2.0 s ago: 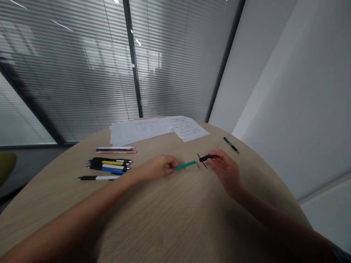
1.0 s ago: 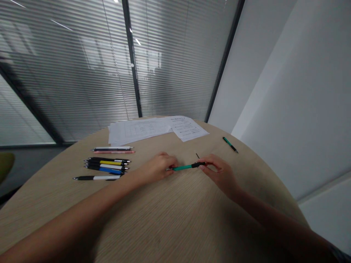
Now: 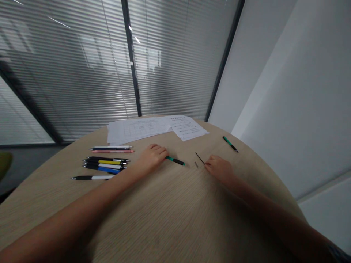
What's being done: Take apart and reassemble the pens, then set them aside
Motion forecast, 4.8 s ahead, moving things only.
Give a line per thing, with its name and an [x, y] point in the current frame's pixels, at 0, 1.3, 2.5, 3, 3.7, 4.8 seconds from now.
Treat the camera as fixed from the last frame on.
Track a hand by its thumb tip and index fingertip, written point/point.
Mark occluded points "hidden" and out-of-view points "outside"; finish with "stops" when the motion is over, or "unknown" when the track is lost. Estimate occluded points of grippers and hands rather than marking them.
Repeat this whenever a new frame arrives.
green pen barrel: [172, 159] [168, 157] [180, 166] [177, 151] [175, 160] [178, 164]
black rubber pen grip: [179, 162] [175, 159] [187, 167] [180, 143] [183, 160] [186, 165]
thin ink refill: [201, 159] [196, 165] [198, 168] hidden hidden hidden
left hand: [165, 157]/[166, 158] [161, 157]/[162, 158] [172, 165]/[173, 166] [174, 158]/[175, 158] [168, 160]/[169, 160] [170, 162]/[171, 164]
right hand: [207, 164]/[208, 169] [207, 168]/[206, 170] [201, 167]/[199, 169] [198, 168]/[193, 166] [205, 163]/[204, 160] [201, 167]/[197, 168]

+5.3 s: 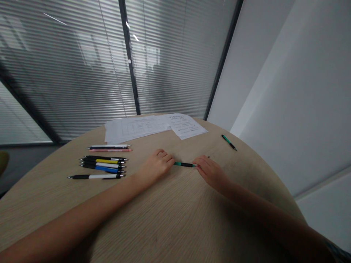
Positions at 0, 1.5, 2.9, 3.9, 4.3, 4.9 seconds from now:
green pen barrel: [179, 164] [173, 159] [178, 164] [180, 166] [179, 167] [179, 164]
black rubber pen grip: [187, 165] [181, 159] [186, 163] [187, 166] [188, 167] [187, 163]
metal pen tip cone: [208, 156] [207, 156] [197, 162] [196, 164] [196, 166] [195, 162]
left hand: [171, 163]/[172, 165] [166, 162]/[168, 160] [172, 166]/[174, 165] [173, 169]/[176, 168] [174, 170]/[176, 169] [172, 167]/[175, 165]
right hand: [198, 166]/[192, 166] [209, 158]/[206, 157] [197, 165]/[196, 163] [197, 167]/[195, 165] [196, 167]/[196, 170] [196, 164]/[194, 159]

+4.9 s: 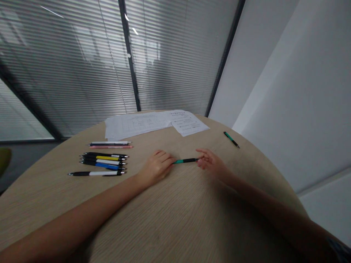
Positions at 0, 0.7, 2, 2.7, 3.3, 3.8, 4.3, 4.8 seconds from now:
green pen barrel: [180, 161] [182, 163] [182, 165] [181, 164] [182, 166] [187, 173] [197, 166] [215, 161]
black rubber pen grip: [189, 160] [190, 163] [191, 164] [189, 165] [190, 167] [195, 177] [207, 178] [219, 176]
left hand: [174, 164]/[177, 163] [175, 166]/[179, 164] [175, 166]/[178, 165] [174, 165]/[175, 166] [174, 165]/[177, 166] [177, 171]/[182, 171] [179, 165]/[181, 150] [175, 168]/[172, 154]
right hand: [198, 161]/[196, 157] [198, 165]/[194, 160] [200, 164]/[197, 165] [197, 169]/[198, 171] [194, 169]/[197, 172] [194, 171]/[196, 180] [195, 167]/[192, 168] [211, 147]/[204, 148]

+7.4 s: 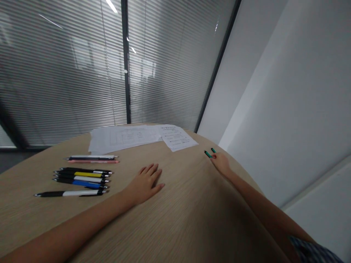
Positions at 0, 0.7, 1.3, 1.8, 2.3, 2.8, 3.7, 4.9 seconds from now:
white pen with black grip: [82, 178] [82, 178] [82, 178] [82, 178] [82, 178] [82, 178] [87, 176] [128, 175]
right hand: [212, 159]/[209, 158] [215, 155]/[214, 155] [215, 155]/[215, 152] [216, 156]/[216, 154] [198, 169]/[197, 161] [177, 199]/[174, 183] stops

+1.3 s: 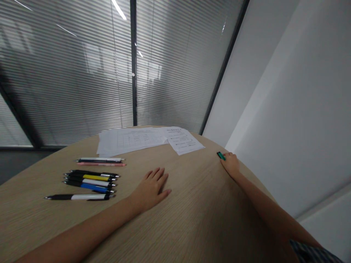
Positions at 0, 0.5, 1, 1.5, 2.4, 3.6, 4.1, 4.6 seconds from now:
white pen with black grip: [90, 181] [90, 181] [90, 181] [90, 181] [95, 178] [135, 179] [136, 174] [137, 171]
metal pen tip cone: hidden hidden hidden hidden hidden [137, 209] [143, 199] [147, 195]
left hand: [169, 191]/[167, 176] [169, 191]/[167, 175] [169, 192]/[167, 176] [149, 171]/[151, 160] [113, 179]/[117, 180] [140, 154]/[138, 154] [135, 150]/[133, 150] [133, 149]/[128, 151]
right hand: [223, 159]/[223, 156] [224, 160]/[224, 158] [205, 174]/[204, 165] [184, 205]/[181, 187] stops

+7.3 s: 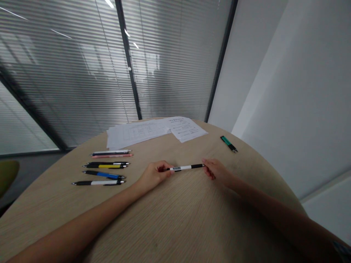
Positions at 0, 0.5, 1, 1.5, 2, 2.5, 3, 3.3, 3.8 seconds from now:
white pen with black grip: [185, 167] [185, 166] [184, 165] [184, 166] [184, 167] [183, 165] [181, 161] [180, 160] [180, 169]
metal pen tip cone: [204, 165] [203, 164] [203, 163] [203, 164] [203, 164] [204, 161] [208, 155] [210, 153] [206, 160]
left hand: [174, 173]/[172, 173] [173, 171]/[173, 171] [173, 171]/[172, 170] [173, 171]/[172, 170] [174, 171]/[173, 170] [173, 170]/[172, 169] [172, 166]/[170, 165] [171, 165]/[170, 165] [173, 174]/[175, 168]
right hand: [202, 159]/[205, 172] [202, 159]/[203, 170] [201, 159]/[203, 169] [201, 162]/[203, 169] [201, 165]/[201, 164] [202, 165]/[202, 162] [206, 158]/[206, 155] [209, 155]/[208, 152] [204, 163]/[202, 160]

